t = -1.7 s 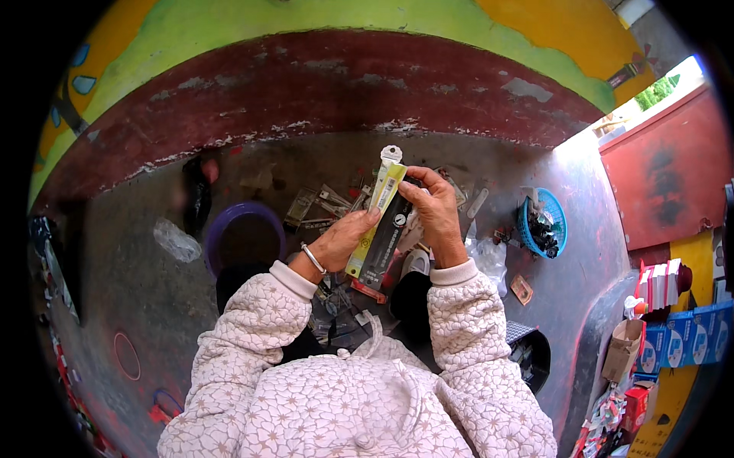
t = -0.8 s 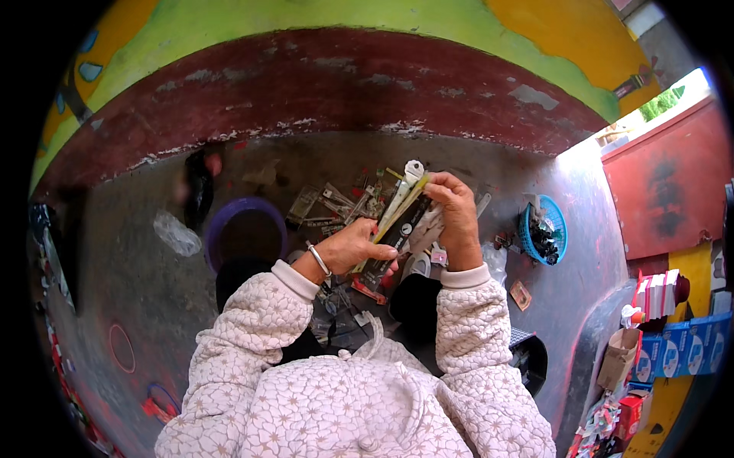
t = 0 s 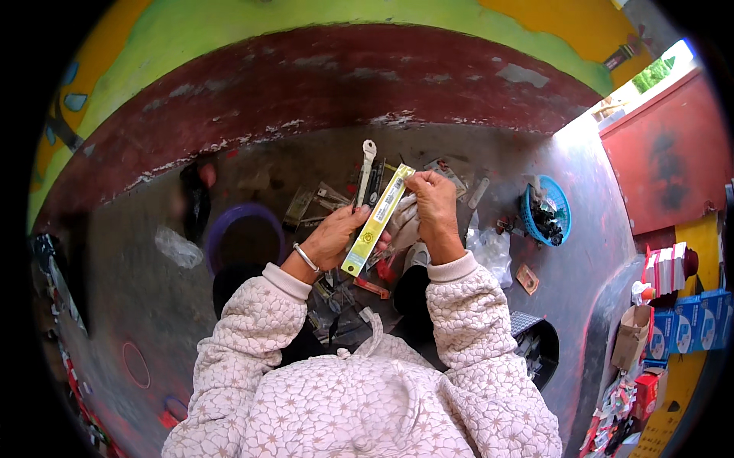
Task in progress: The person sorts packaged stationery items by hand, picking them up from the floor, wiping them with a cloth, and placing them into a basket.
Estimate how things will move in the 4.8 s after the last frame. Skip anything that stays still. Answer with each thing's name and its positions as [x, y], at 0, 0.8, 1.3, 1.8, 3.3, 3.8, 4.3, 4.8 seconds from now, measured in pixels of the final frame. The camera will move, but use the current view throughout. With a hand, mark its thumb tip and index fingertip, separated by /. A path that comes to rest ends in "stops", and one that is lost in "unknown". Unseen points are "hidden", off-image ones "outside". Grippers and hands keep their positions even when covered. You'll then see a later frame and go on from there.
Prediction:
yellow-green stationery package: [377, 220] [366, 229] [365, 218] [371, 221] [374, 214] [372, 199] [370, 203] [369, 214]
black stationery package: [374, 189] [362, 196] [355, 200] [369, 194] [362, 204] [358, 188] [359, 193] [361, 203]
clear white stationery package: [362, 188] [361, 182] [353, 188] [359, 178] [369, 196] [389, 189] [382, 199] [376, 206]
white wiping cloth: [404, 223] [403, 202] [402, 188] [410, 149] [393, 216] [407, 206] [397, 199] [360, 194]
left hand: [367, 205]/[384, 219] [374, 223]/[380, 215] [365, 217]/[369, 215] [367, 221]/[376, 215] [368, 225]/[370, 218] [369, 217]/[379, 206] [366, 203]/[380, 203] [375, 226]/[377, 212]
right hand: [407, 180]/[407, 180] [374, 192]/[381, 184] [408, 167]/[411, 166] [422, 152]/[416, 151] [387, 170]/[390, 177] [411, 168]/[405, 163] [389, 179]/[383, 174] [382, 178]/[384, 175]

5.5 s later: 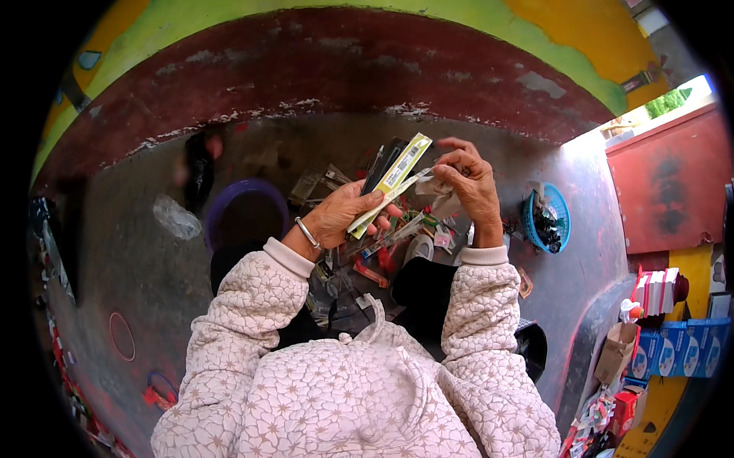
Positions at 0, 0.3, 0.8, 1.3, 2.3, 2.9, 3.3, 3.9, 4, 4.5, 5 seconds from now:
yellow-green stationery package: [392, 181] [394, 179] [400, 189] [398, 184] [397, 184] [409, 193] [398, 205] [411, 211] [416, 212] [438, 201] [401, 160]
black stationery package: [380, 172] [384, 171] [389, 184] [384, 178] [383, 184] [391, 186] [394, 188] [405, 199] [408, 199] [430, 191] [404, 147]
clear white stationery package: [388, 200] [397, 206] [393, 210] [392, 202] [403, 196] [404, 209] [397, 223] [408, 233] [411, 230] [432, 220] [395, 186]
white wiping cloth: [439, 191] [455, 214] [443, 206] [438, 202] [428, 194] [435, 206] [434, 212] [438, 217] [440, 216] [463, 207] [429, 191]
left hand: [382, 190]/[392, 193] [386, 191]/[395, 196] [391, 210]/[395, 212] [387, 205]/[393, 207] [394, 211]/[401, 207] [398, 212]/[400, 207] [397, 217]/[407, 208] [390, 199]/[404, 210] [386, 195]/[397, 209] [388, 199]/[395, 205] [409, 201]/[417, 177]
right hand: [438, 169]/[439, 167] [444, 181]/[445, 185] [443, 170]/[443, 174] [428, 159]/[433, 159] [430, 159]/[433, 152] [440, 171]/[440, 162] [434, 174]/[429, 169] [438, 174]/[437, 177] [440, 176]/[440, 181] [470, 166]/[470, 170] [446, 161]/[433, 162]

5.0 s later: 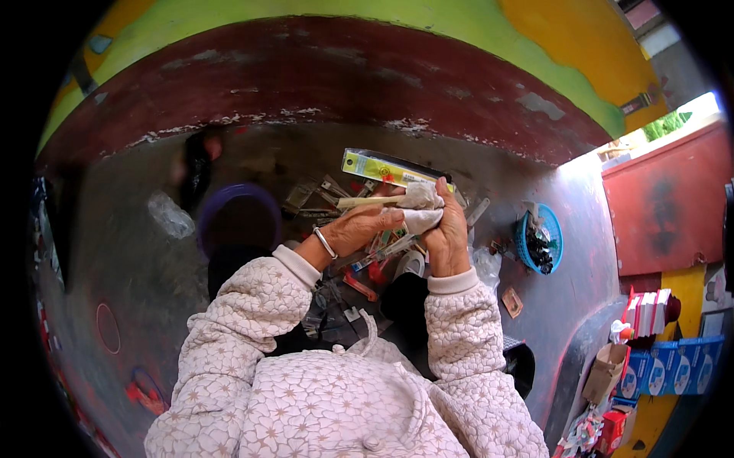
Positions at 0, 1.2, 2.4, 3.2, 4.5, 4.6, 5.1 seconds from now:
yellow-green stationery package: [396, 175] [349, 180] [354, 172] [389, 217] [383, 200] [389, 197] [382, 191]
black stationery package: [399, 163] hidden [368, 170] [401, 221] [395, 211] [398, 209] [402, 202]
clear white stationery package: [388, 200] [349, 194] [352, 190] [373, 231] [368, 213] [369, 208] [369, 201]
white wiping cloth: [422, 207] [372, 271] [375, 258] [407, 238] [404, 228] [407, 227] [419, 228]
left hand: [401, 217]/[410, 193] [368, 169]/[371, 194] [374, 187]/[382, 176] [392, 237]/[397, 237] [388, 219]/[392, 212] [389, 214]/[390, 203] [386, 202]/[399, 201]
right hand: [441, 178]/[427, 178] [353, 235]/[350, 238] [368, 218]/[365, 230] [398, 194]/[401, 197] [397, 191]/[390, 196] [400, 190]/[396, 191] [416, 187]/[407, 187]

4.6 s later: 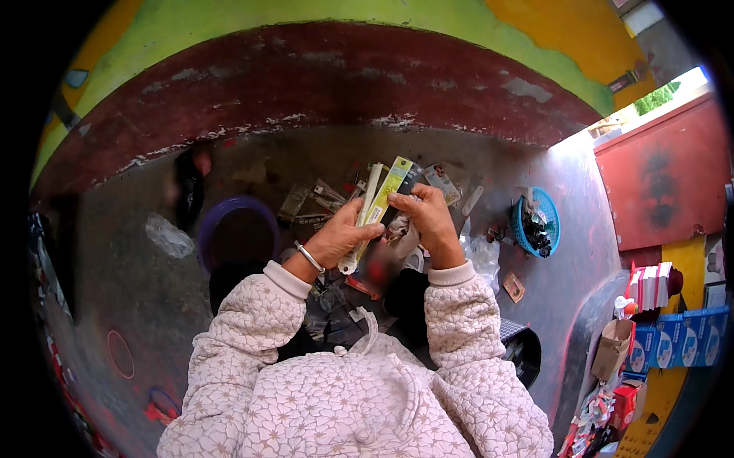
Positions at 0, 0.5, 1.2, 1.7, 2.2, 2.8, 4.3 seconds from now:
yellow-green stationery package: [382, 204] [374, 200] [370, 200] [366, 203] [368, 202] [390, 209] [343, 191]
black stationery package: [391, 215] [395, 209] [379, 226] [385, 220] [391, 215] [399, 216] [358, 190]
clear white stationery package: [362, 218] [362, 211] [358, 211] [354, 214] [354, 217] [375, 224] [336, 196]
white wiping cloth: [401, 232] [414, 232] hidden hidden [431, 205] [420, 220] [382, 211]
left hand: [383, 222]/[383, 210] [379, 210]/[391, 207] [380, 225]/[382, 208] [374, 229]/[375, 213] [377, 232]/[380, 212] [394, 235]/[398, 217] [344, 192]/[364, 190]
right hand: [392, 197]/[388, 197] [407, 193]/[398, 193] [386, 201]/[389, 193] [377, 216]/[374, 206] [444, 169]/[440, 172] [421, 180]/[418, 173] [348, 224]/[350, 220]

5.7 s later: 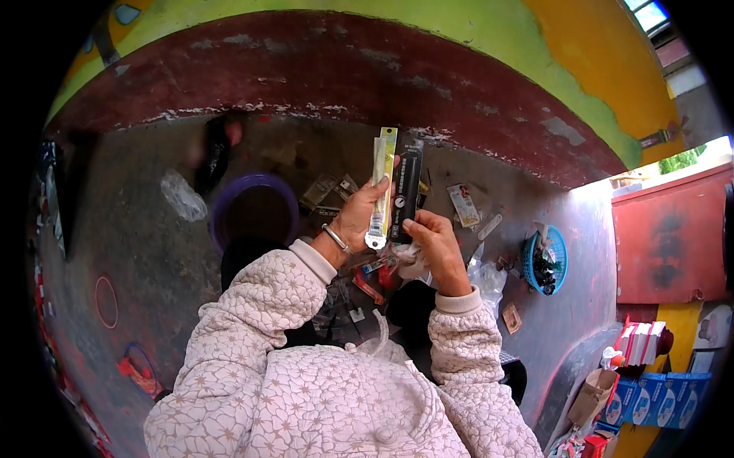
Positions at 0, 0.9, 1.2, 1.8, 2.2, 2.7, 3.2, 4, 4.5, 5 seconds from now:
yellow-green stationery package: [385, 181] [374, 168] [382, 164] [392, 175] [392, 182] [407, 189] [435, 225] [427, 230] [411, 234] [412, 223]
black stationery package: [405, 191] [380, 199] [382, 207] [376, 182] [379, 183] [394, 187] hidden hidden hidden hidden
clear white stationery package: [377, 195] [376, 185] [384, 185] [447, 173] [405, 176] [443, 224] [431, 241] [429, 243] [417, 249] [421, 234]
white wiping cloth: [411, 260] [411, 258] [413, 260] [436, 219] [452, 228] [484, 258] [471, 248] [465, 244] [453, 223] [461, 241]
left hand: [387, 178]/[401, 166] [385, 174]/[396, 170] [396, 180]/[403, 171] [397, 186]/[399, 181] [397, 192]/[407, 182] [405, 203]/[415, 197] [422, 236]/[432, 243] [422, 241]/[431, 249] [418, 244]/[424, 245] [416, 232]/[433, 234]
right hand: [406, 223]/[399, 227] [406, 229]/[406, 236] [416, 223]/[411, 229] [443, 213]/[444, 202] [410, 227]/[406, 214] [505, 230]/[500, 225] [476, 220]/[474, 222] [470, 210]/[467, 212] [450, 207]/[453, 200] [475, 210]/[473, 195]

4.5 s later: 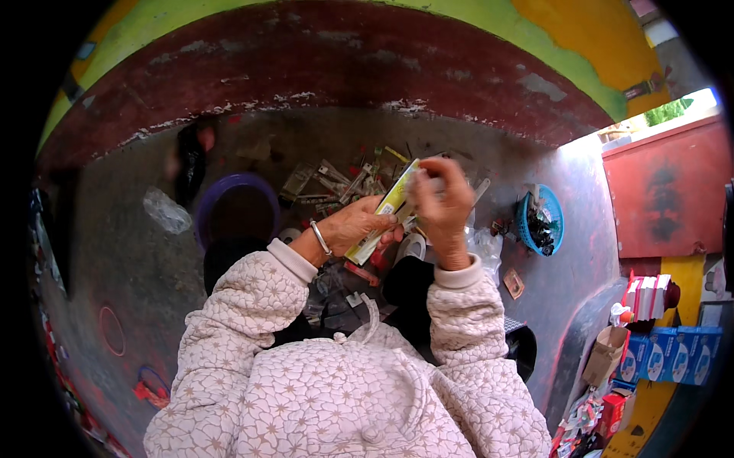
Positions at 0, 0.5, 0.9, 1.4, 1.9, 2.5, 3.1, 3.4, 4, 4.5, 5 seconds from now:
yellow-green stationery package: [385, 210] [382, 197] [384, 205] [378, 209] [368, 202] [341, 174] [321, 164] [319, 169] [289, 153] [360, 167] [348, 138]
clear white stationery package: [393, 224] [394, 208] [388, 216] [391, 209] [380, 201] [355, 187] [336, 167] [330, 178] [305, 147] [365, 178] [347, 152]
white wiping cloth: [427, 191] [440, 209] [434, 207] [444, 186] [455, 180] [381, 220] [366, 263] [370, 259] [377, 252] [384, 245] [349, 231]
left hand: [395, 218]/[401, 219] [387, 206]/[407, 206] [389, 202]/[409, 209] [392, 203]/[406, 214] [383, 194]/[397, 202] [348, 162]/[359, 160] [324, 148]/[337, 145] [330, 155]/[336, 150] [300, 130]/[311, 131] [367, 156]/[394, 156] [345, 155]/[369, 163]
right hand: [422, 174]/[423, 167] [451, 174]/[447, 158] [430, 177]/[429, 178] [451, 156]/[454, 157] [474, 144]/[476, 147] [370, 200]/[375, 203] [349, 222]/[354, 237] [355, 221]/[367, 229] [341, 190]/[348, 187] [360, 208]/[354, 210] [344, 190]/[342, 184]

